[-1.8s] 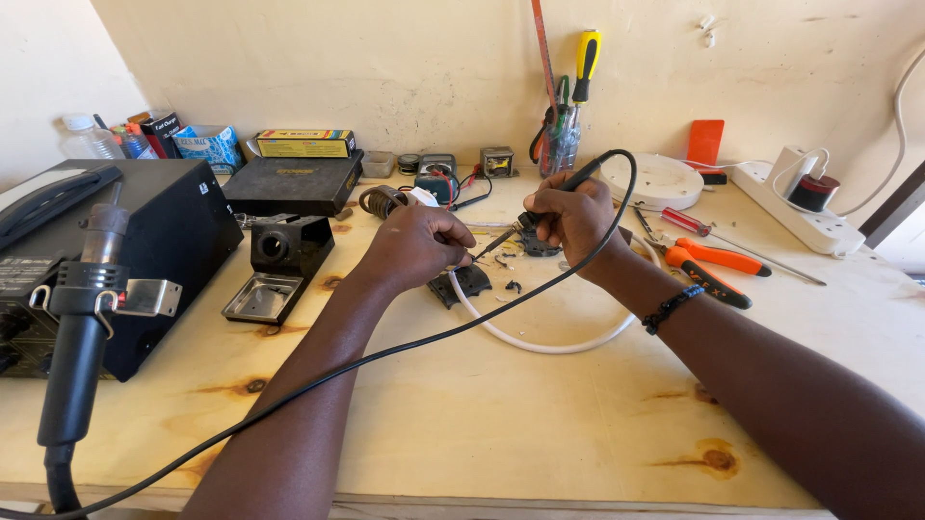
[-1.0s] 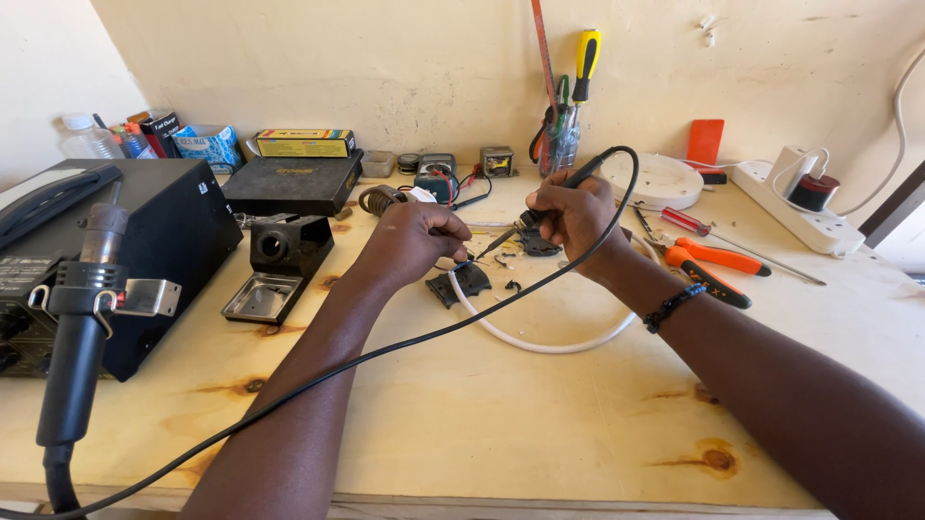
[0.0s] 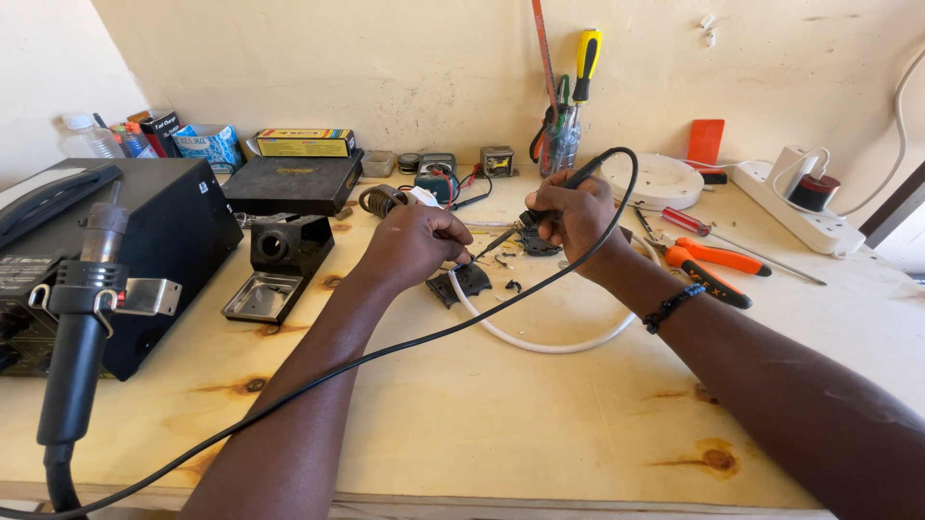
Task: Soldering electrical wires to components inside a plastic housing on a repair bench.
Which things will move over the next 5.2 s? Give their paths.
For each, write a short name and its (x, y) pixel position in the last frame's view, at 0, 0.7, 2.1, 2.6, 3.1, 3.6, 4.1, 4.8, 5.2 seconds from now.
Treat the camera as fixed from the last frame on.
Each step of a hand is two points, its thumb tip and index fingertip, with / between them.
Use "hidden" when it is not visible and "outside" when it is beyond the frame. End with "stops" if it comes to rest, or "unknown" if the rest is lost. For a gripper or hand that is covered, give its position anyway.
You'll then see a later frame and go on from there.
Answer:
black soldering iron: (546, 204) (546, 203) (545, 205) (546, 204) (546, 203) (547, 204) (552, 190) (256, 189) (211, 245)
left hand: (461, 251)/(470, 243) (463, 253)/(472, 246) (463, 254)/(472, 248) (462, 253)/(471, 247) (461, 251)/(470, 244) (458, 247)/(469, 239) (445, 204)/(449, 195) (437, 213)/(436, 211) (444, 209)/(448, 212)
right hand: (533, 199)/(537, 195) (531, 200)/(536, 197) (531, 198)/(535, 196) (531, 198)/(536, 196) (532, 198)/(536, 196) (537, 198)/(540, 197) (542, 178)/(549, 180) (233, 195)/(251, 179) (225, 257)/(194, 224)

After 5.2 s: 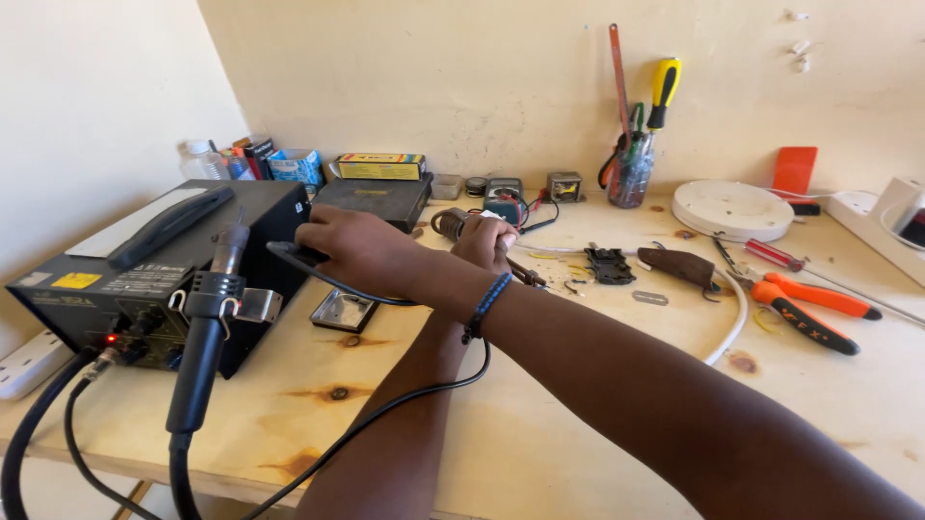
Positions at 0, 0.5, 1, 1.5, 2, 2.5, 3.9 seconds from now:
black soldering iron: (311, 257) (329, 276) stops
white power cable with plug: (720, 351) (720, 351) (720, 351) (720, 351) (720, 351) (636, 377) (641, 378)
left hand: (511, 230)/(514, 233) (512, 229)/(508, 226) (467, 260)/(469, 266) (534, 264)/(543, 256) (534, 278)/(533, 271) (529, 264)/(532, 255) (529, 279)/(528, 260)
right hand: (316, 268)/(294, 237) (395, 222)/(390, 207) (580, 264)/(575, 256) (565, 272)/(560, 272) (556, 283)/(553, 280) (560, 263)/(559, 266) (567, 270)/(556, 263)

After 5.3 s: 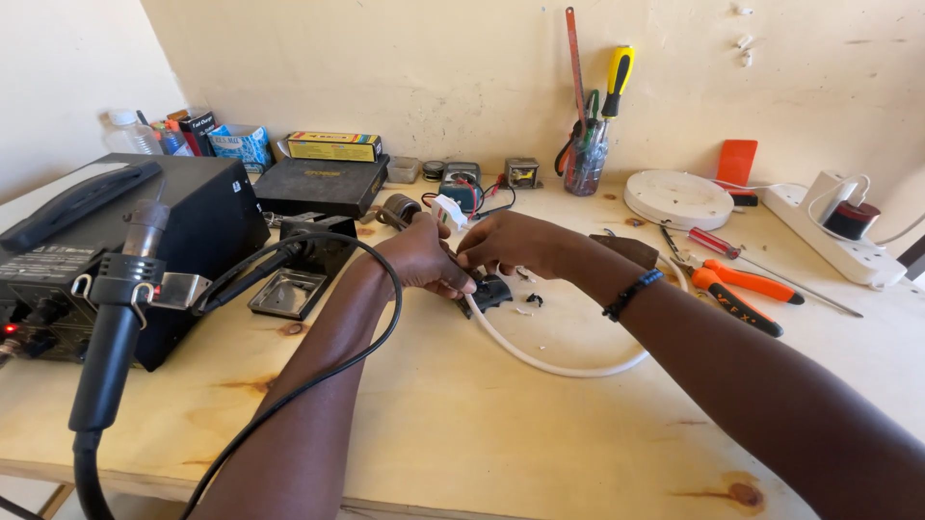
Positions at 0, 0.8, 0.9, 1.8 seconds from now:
coiled metal heating element: (403, 212) (426, 187) (423, 190) (432, 214)
left hand: (470, 293)/(448, 240) (474, 299)/(473, 267) (474, 301)/(477, 273) (441, 210)/(439, 218)
right hand: (462, 261)/(459, 257) (468, 261)/(463, 254) (467, 264)/(464, 258) (454, 207)/(448, 197)

